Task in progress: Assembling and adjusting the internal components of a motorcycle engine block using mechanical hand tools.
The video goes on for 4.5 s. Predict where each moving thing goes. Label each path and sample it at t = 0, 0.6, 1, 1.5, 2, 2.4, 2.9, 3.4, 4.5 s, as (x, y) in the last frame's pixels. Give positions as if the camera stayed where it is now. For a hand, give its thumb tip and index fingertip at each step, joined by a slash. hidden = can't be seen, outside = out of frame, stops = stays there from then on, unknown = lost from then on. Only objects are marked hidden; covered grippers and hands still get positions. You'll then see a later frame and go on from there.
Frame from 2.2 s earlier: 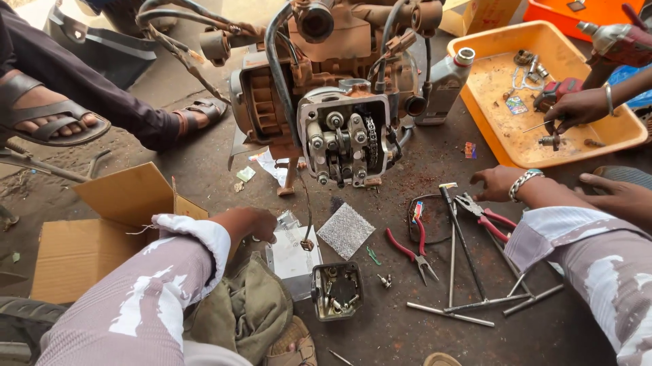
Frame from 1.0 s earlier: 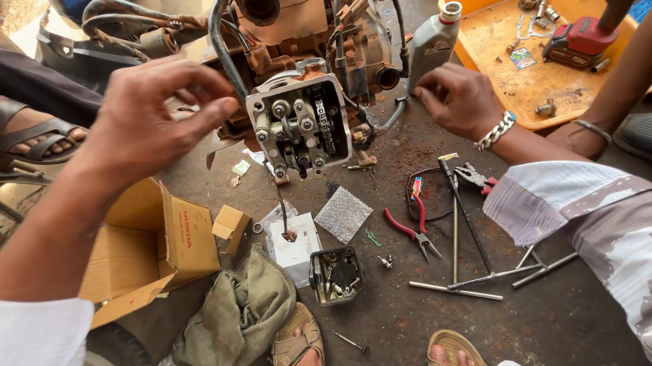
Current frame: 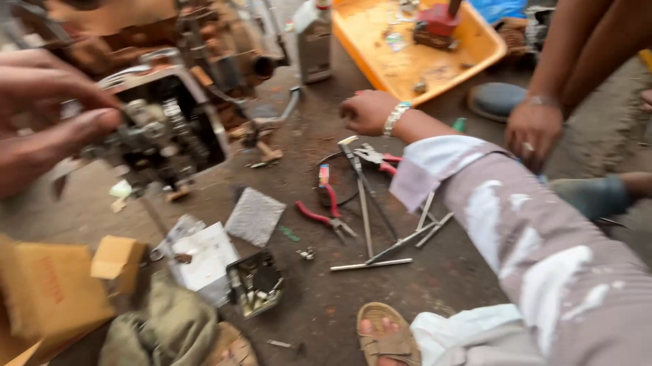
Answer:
olive green cloth rag: (163, 325) (163, 325) (163, 325) (174, 349) (140, 337) (127, 352) (106, 355) (136, 340) (153, 296)
left hand: (114, 119)/(113, 108) (145, 137)/(184, 85) (187, 142)/(301, 167) (182, 360)/(179, 314) (110, 325)/(113, 312) (155, 310)/(165, 320) (84, 288)/(123, 300) (121, 300)/(119, 315) (269, 291)/(259, 245)
right hand: (348, 126)/(347, 119) (335, 56)/(335, 67) (323, 60)/(320, 80) (304, 197)/(301, 186) (171, 296)/(167, 297) (149, 303)/(123, 323) (129, 329)/(121, 321) (137, 338)/(129, 300) (254, 223)/(260, 230)

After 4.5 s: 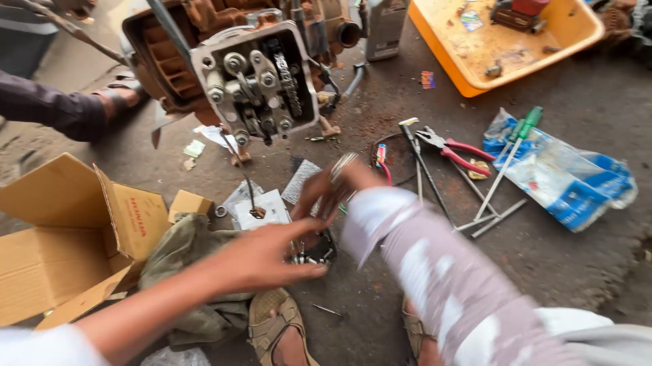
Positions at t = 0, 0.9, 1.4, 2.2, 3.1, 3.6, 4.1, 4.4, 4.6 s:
left hand: (312, 274)/(305, 229) (588, 80)/(584, 55) (496, 76)/(483, 80) (515, 196)/(590, 157) (505, 191)/(493, 172) (571, 176)/(566, 147) (552, 241)/(578, 205) (569, 260)/(605, 217) (565, 236)/(558, 232)
right hand: (299, 209)/(303, 217) (416, 66)/(410, 70) (435, 36)/(425, 45) (452, 2)/(443, 11) outside/(491, 4) (470, 19)/(463, 18) (499, 6)/(489, 15) (488, 12)/(484, 20) (449, 46)/(453, 40)

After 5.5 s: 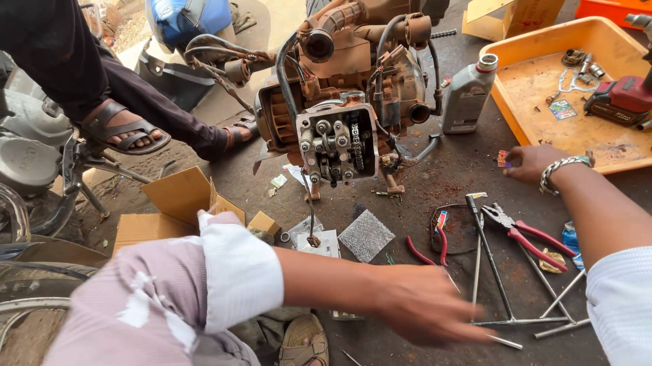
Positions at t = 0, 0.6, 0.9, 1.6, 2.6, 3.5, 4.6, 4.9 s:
left hand: (446, 337)/(470, 332) (277, 285)/(281, 271) (294, 286)/(290, 278) (304, 260)/(305, 248) (307, 258)/(301, 244) stops
right hand: (507, 171)/(511, 155) (515, 223)/(519, 210) (512, 215)/(518, 203) (511, 208)/(514, 195) (513, 200)/(517, 188) stops

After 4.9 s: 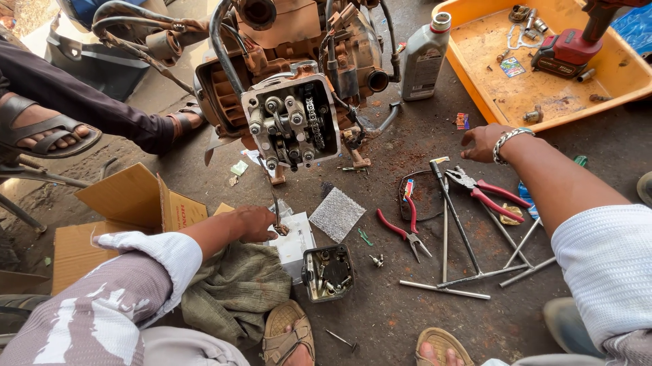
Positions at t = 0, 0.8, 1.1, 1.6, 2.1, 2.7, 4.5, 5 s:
small steel spanner: hidden hidden (634, 134) (435, 187) (348, 115) (302, 110) hidden (354, 109)
left hand: (277, 238)/(269, 225) (269, 227)/(268, 213) (255, 213)/(252, 194) (231, 133)/(221, 105) (272, 115)/(264, 96) (263, 106)/(273, 94) (285, 126)/(278, 114) (265, 132)/(283, 111)
right hand: (461, 158)/(465, 146) (612, 190)/(591, 160) (517, 215)/(512, 187) (451, 206)/(420, 190) (382, 134)/(363, 110) (309, 124)/(302, 105) unknown

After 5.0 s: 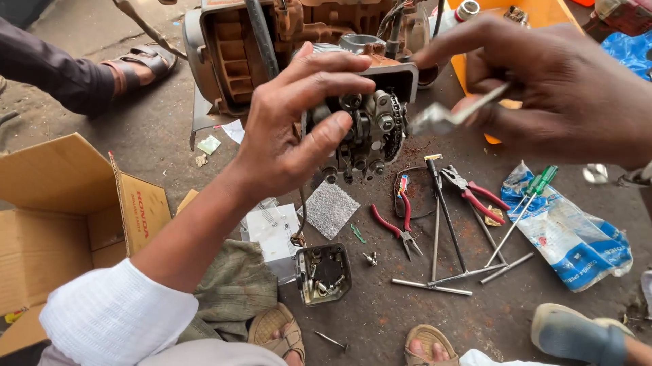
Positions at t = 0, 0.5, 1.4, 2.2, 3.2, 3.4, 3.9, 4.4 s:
small steel spanner: (464, 110) (401, 103) (401, 40) (480, 40) (401, 280) stops
red-handled needle-nose pliers: (402, 233) (402, 233) (402, 233) (402, 233) (402, 233) (411, 228) (495, 227) (493, 122)
left hand: (345, 122)/(363, 95) (347, 100)/(360, 94) (336, 99)/(351, 90) (347, 94)/(344, 93) (344, 103)/(348, 95) (338, 99)/(346, 91) (338, 111)/(346, 81) (336, 126)/(336, 87)
right hand: (456, 106)/(430, 74) (457, 115)/(467, 122) (482, 20)/(479, 16) (514, 46)/(511, 50) (406, 250)/(424, 237) (415, 239)/(411, 243) (527, 248)/(481, 233) (488, 146)/(462, 84)

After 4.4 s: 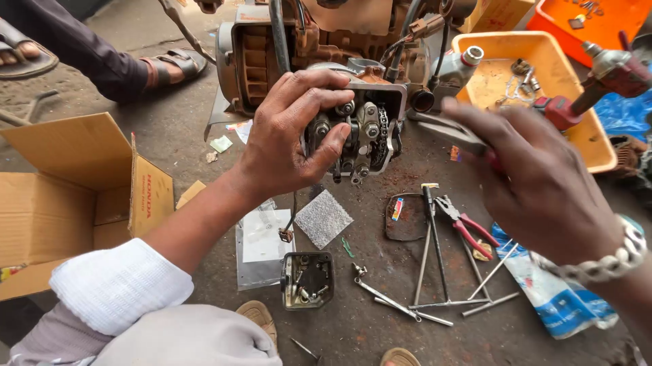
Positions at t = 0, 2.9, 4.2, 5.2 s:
red-handled needle-nose pliers: (479, 145) (428, 81) (409, 87) (422, 114)
right hand: (470, 162)/(452, 107) (494, 71)/(480, 52) (449, 57)/(447, 48) (470, 99)/(464, 76)

